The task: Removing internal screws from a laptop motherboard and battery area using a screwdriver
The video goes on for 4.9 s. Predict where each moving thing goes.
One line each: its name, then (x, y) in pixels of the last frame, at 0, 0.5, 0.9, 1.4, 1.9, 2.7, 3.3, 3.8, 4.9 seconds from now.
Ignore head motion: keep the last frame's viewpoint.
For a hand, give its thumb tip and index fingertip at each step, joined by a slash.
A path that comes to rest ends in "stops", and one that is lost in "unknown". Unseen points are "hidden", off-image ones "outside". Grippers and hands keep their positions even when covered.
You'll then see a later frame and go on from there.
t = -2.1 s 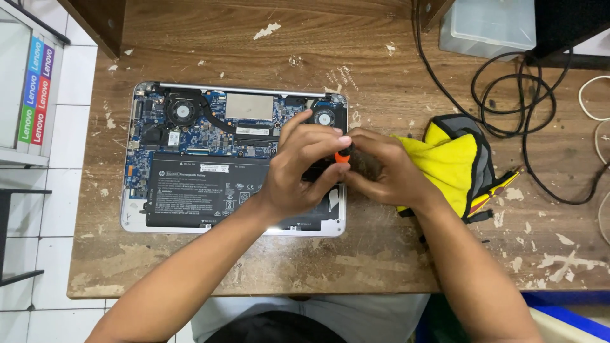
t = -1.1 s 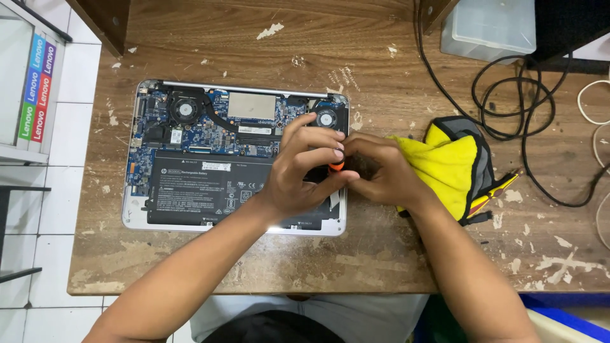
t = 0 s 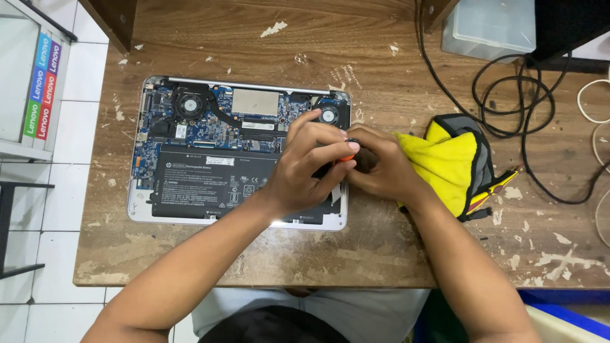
orange and black screwdriver: (346, 158) (347, 155) (347, 151) (346, 147) (345, 146) (350, 137) stops
left hand: (352, 162)/(357, 147) (357, 173)/(361, 144) (353, 173)/(359, 137) (354, 167)/(358, 126) (357, 162)/(364, 121) stops
right hand: (337, 162)/(338, 152) (345, 166)/(340, 158) (337, 161)/(342, 150) (329, 168)/(333, 157) (330, 159)/(334, 152) (344, 152)/(344, 140) (345, 146)/(346, 138) (342, 148)/(345, 129) (344, 150)/(348, 130)

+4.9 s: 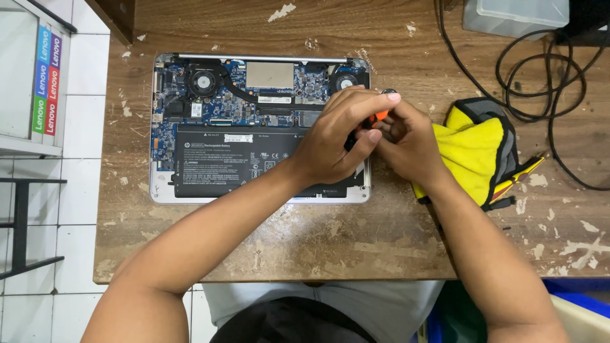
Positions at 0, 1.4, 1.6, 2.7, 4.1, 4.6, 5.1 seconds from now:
orange and black screwdriver: (379, 116) (380, 120) (380, 121) (383, 134) (378, 134) (374, 132) (370, 131)
left hand: (380, 131)/(395, 92) (379, 137)/(396, 101) (379, 140)/(398, 103) (379, 160)/(400, 128) (383, 142)/(385, 119) (379, 139)/(389, 120) (377, 140)/(392, 115)
right hand: (366, 132)/(370, 111) (357, 138)/(362, 125) (357, 137)/(362, 126) (369, 157)/(366, 153) (369, 150)/(366, 150) (366, 153)/(364, 149) (364, 153)/(362, 144)

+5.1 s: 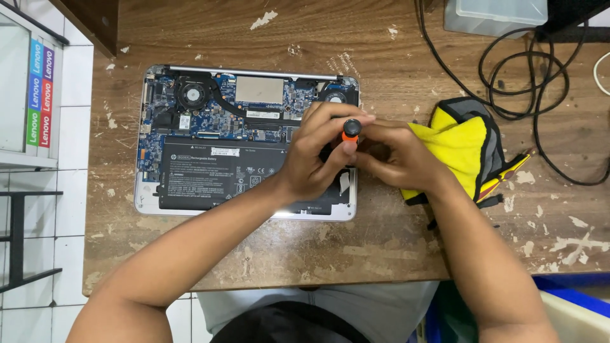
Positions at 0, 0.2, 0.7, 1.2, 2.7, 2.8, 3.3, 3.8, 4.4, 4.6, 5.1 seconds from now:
left hand: (356, 144)/(371, 119) (369, 155)/(355, 137) (367, 148)/(356, 130) (359, 143)/(358, 122) (343, 127)/(368, 140) (341, 123)/(372, 132) (337, 117)/(371, 124) stops
right hand: (347, 157)/(344, 148) (342, 158)/(350, 147) (347, 150)/(365, 123) (353, 151)/(354, 118) (355, 150)/(353, 119) (346, 151)/(346, 119) (343, 150)/(347, 118) (344, 149)/(345, 117) (353, 150)/(351, 118) (348, 153)/(347, 119) (346, 150)/(348, 114)

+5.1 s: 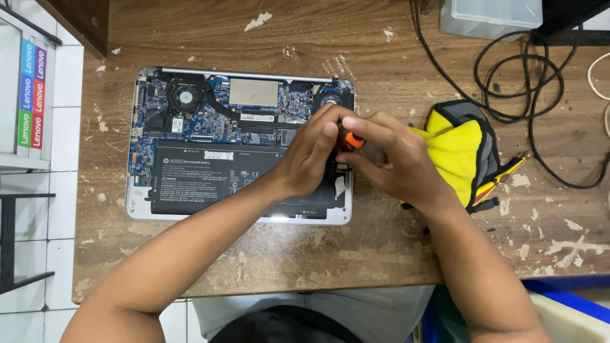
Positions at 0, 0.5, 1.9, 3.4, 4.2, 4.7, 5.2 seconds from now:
left hand: (328, 122)/(365, 126) (326, 123)/(362, 126) (328, 123)/(362, 124) (332, 124)/(356, 133) (318, 113)/(352, 123) (341, 142)/(360, 135) (363, 160)/(346, 143)
right hand: (340, 154)/(342, 118) (343, 155)/(343, 118) (349, 156)/(344, 121) (339, 155)/(335, 121) (344, 155)/(341, 117) (353, 144)/(358, 108) (347, 149)/(348, 120)

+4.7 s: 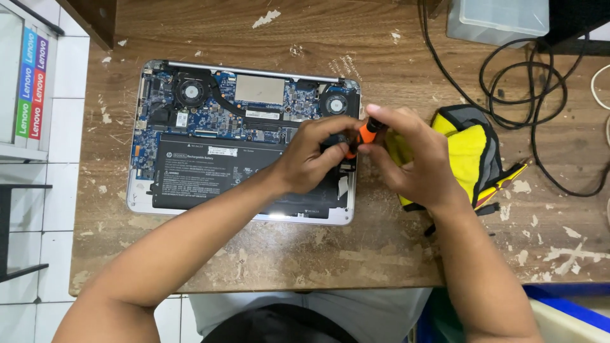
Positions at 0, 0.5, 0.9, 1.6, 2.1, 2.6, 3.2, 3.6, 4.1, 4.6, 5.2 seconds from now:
left hand: (348, 142)/(367, 135) (368, 161)/(352, 144) (355, 158)/(364, 150) (359, 160)/(360, 155) (362, 161)/(353, 153) (365, 158)/(347, 147) (362, 158)/(352, 148) (362, 158)/(355, 154) (359, 154)/(356, 144) (366, 159)/(359, 135) (361, 155)/(359, 146)
right hand: (360, 144)/(367, 108) (354, 149)/(357, 120) (358, 143)/(361, 111) (356, 146)/(355, 115) (354, 151)/(359, 116) (355, 146)/(363, 111) (350, 151)/(370, 108) (355, 149)/(362, 116) (362, 147)/(358, 118) (349, 148)/(355, 112) (352, 148)/(355, 114)

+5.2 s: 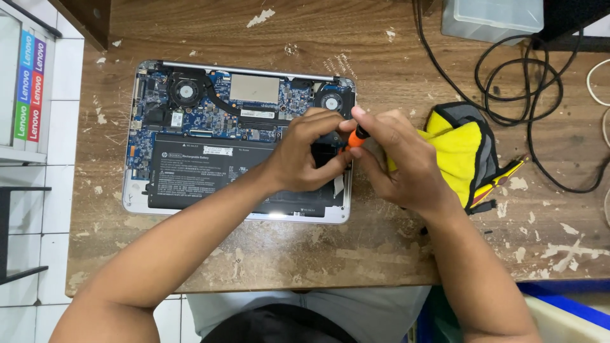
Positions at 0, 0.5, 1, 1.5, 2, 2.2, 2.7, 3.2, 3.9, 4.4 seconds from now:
left hand: (355, 152)/(354, 143) (358, 156)/(350, 139) (362, 162)/(342, 146) (361, 154)/(346, 147) (358, 153)/(354, 143) (360, 154)/(350, 141) (358, 153)/(348, 148) (360, 154)/(347, 147) (359, 152)/(355, 125) (358, 156)/(355, 145)
right hand: (345, 145)/(347, 110) (350, 145)/(348, 113) (349, 148)/(346, 118) (354, 145)/(353, 112) (362, 141)/(356, 112) (357, 142)/(355, 112) (354, 143)/(353, 115) (353, 147)/(350, 120) (351, 143)/(347, 112) (356, 144)/(354, 109)

